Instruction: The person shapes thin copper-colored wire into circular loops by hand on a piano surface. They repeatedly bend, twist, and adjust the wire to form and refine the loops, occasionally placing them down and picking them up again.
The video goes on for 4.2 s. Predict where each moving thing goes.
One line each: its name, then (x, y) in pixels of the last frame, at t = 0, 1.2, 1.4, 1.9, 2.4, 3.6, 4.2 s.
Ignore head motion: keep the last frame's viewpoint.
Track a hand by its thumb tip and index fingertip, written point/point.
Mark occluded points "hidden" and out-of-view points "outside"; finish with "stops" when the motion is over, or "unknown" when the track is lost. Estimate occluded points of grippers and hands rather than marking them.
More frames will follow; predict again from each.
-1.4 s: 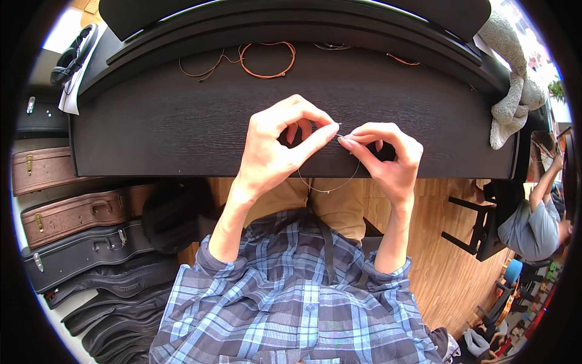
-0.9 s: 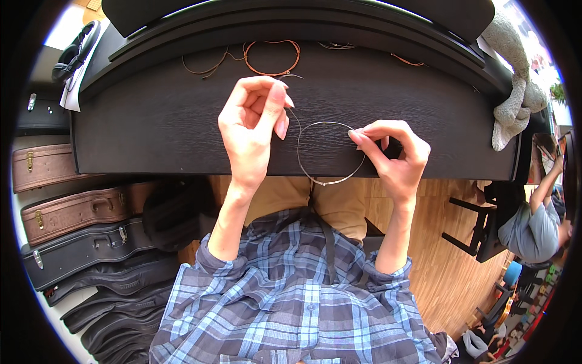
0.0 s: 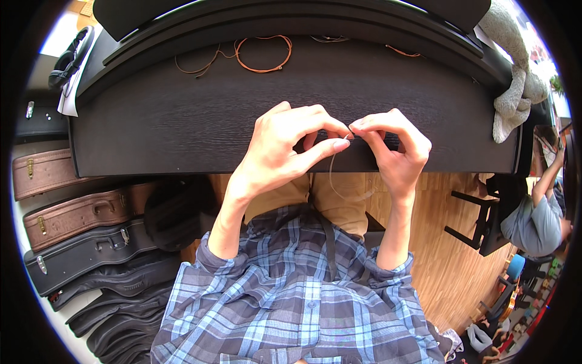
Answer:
thin silver wire loop: (355, 167) (342, 156) (342, 155) (341, 155) (341, 161) (336, 160) (334, 154)
left hand: (337, 147)/(343, 135) (341, 140)/(340, 126) (341, 140)/(341, 124) (339, 141)/(340, 131) (341, 137)/(338, 129) (326, 117)/(330, 119) (332, 125)/(329, 117)

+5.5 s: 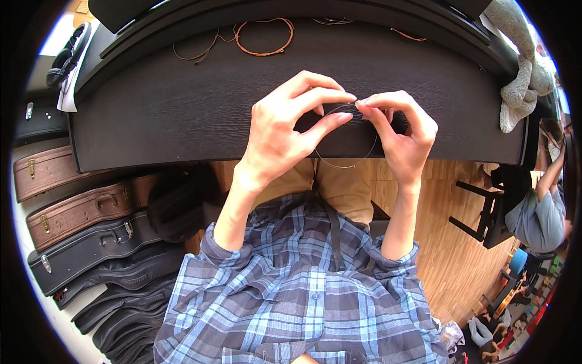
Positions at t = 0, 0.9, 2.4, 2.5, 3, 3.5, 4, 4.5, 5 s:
thin silver wire loop: (346, 136) (347, 142) (352, 151) (348, 143) (349, 145) (354, 149) (343, 146) (336, 145) (334, 154)
left hand: (346, 120)/(349, 95) (337, 131)/(347, 115) (334, 109)/(332, 102) (332, 107)/(330, 100) (343, 110)/(339, 90) (343, 145)/(345, 95) (342, 134)/(331, 87) (345, 127)/(340, 95) (342, 116)/(339, 107)
right hand: (365, 104)/(368, 99) (367, 106)/(366, 101) (354, 115)/(358, 108) (355, 115)/(360, 108) (359, 113)/(361, 107) (362, 110)/(363, 105) (356, 114)/(357, 108) stops

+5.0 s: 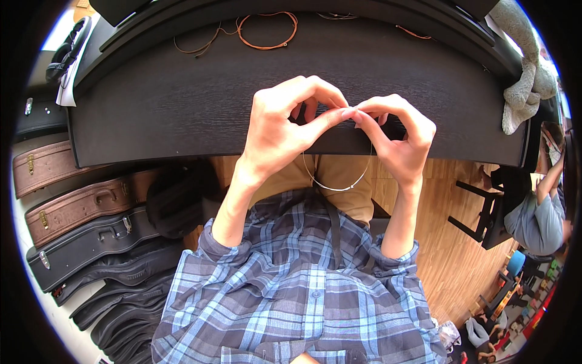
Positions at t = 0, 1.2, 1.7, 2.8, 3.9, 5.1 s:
thin silver wire loop: (337, 151) (311, 131) (397, 92) (463, 82) (465, 69) (453, 58)
left hand: (346, 112)/(343, 103) (318, 90)/(307, 76) (328, 102)/(316, 52) (324, 102)/(322, 93) (360, 108)/(362, 92) (364, 116)/(364, 103)
right hand: (356, 112)/(360, 106) (342, 124)/(351, 97) (421, 105)/(432, 95) (444, 105)/(455, 102) (464, 77)/(471, 74) (466, 70)/(467, 73)

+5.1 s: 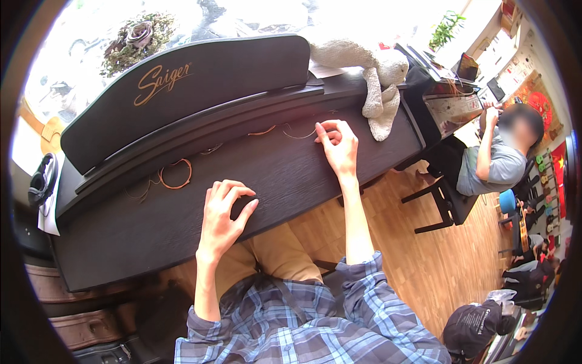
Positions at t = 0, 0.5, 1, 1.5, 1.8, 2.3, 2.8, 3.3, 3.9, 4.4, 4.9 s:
copper wire coil: (176, 174) (176, 174) (176, 174) (176, 174) (176, 174) (187, 180) (196, 187) (205, 179) (210, 177) stops
left hand: (255, 204)/(250, 196) (263, 219)/(256, 190) (260, 243)/(247, 217) (157, 208)/(133, 202) (158, 212)/(140, 208) (200, 200)/(196, 193) (205, 204)/(198, 203) (213, 200)/(203, 197) (219, 201)/(208, 194) (211, 194)/(206, 184) (208, 193)/(206, 189)
right hand: (318, 125)/(322, 125) (322, 125)/(321, 126) (324, 125)/(322, 125) (322, 134)/(319, 135) (275, 158)/(272, 150) (219, 183)/(212, 166) (219, 193)/(216, 184) (242, 168)/(241, 150) (233, 188)/(234, 159) (232, 187)/(234, 164) (235, 189)/(235, 172)

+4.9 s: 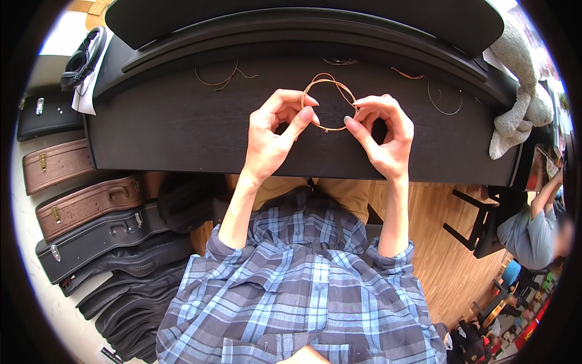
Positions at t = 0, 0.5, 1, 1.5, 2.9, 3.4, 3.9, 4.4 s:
copper wire coil: (328, 105) (323, 100) (325, 108) (328, 117) (335, 120) (332, 118) (316, 115) (320, 119)
left hand: (312, 111)/(311, 102) (308, 105)/(307, 98) (304, 104)/(305, 100) (311, 107)/(311, 104) (315, 113)/(316, 108) (316, 119)/(321, 109) (304, 106)/(313, 104) (305, 105)/(315, 107)
right hand: (347, 120)/(357, 103) (367, 111)/(365, 102) (395, 92)/(388, 76) (359, 119)/(358, 98) (342, 127)/(355, 98) (339, 116)/(341, 89) (389, 93)/(387, 77) (365, 101)/(367, 87)

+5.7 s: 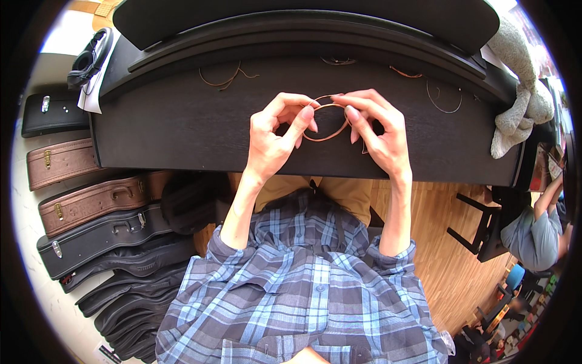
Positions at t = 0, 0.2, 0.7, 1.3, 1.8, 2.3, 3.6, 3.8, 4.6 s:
copper wire coil: (325, 121) (340, 107) (320, 115) (317, 108) (317, 112) (313, 129) (329, 112) (323, 93) (324, 95)
left hand: (315, 111)/(314, 105) (321, 117)/(315, 99) (297, 105)/(294, 88) (294, 107)/(284, 86) (296, 110)/(285, 85) (293, 109)/(287, 90) (304, 113)/(308, 108) (304, 94)/(306, 90) (298, 93)/(303, 94)
right hand: (348, 112)/(339, 100) (370, 98)/(357, 83) (347, 115)/(368, 78) (350, 110)/(370, 75) (352, 109)/(362, 83) (342, 114)/(346, 97) (339, 129)/(340, 119) (332, 107)/(336, 98) (348, 95)/(345, 95)

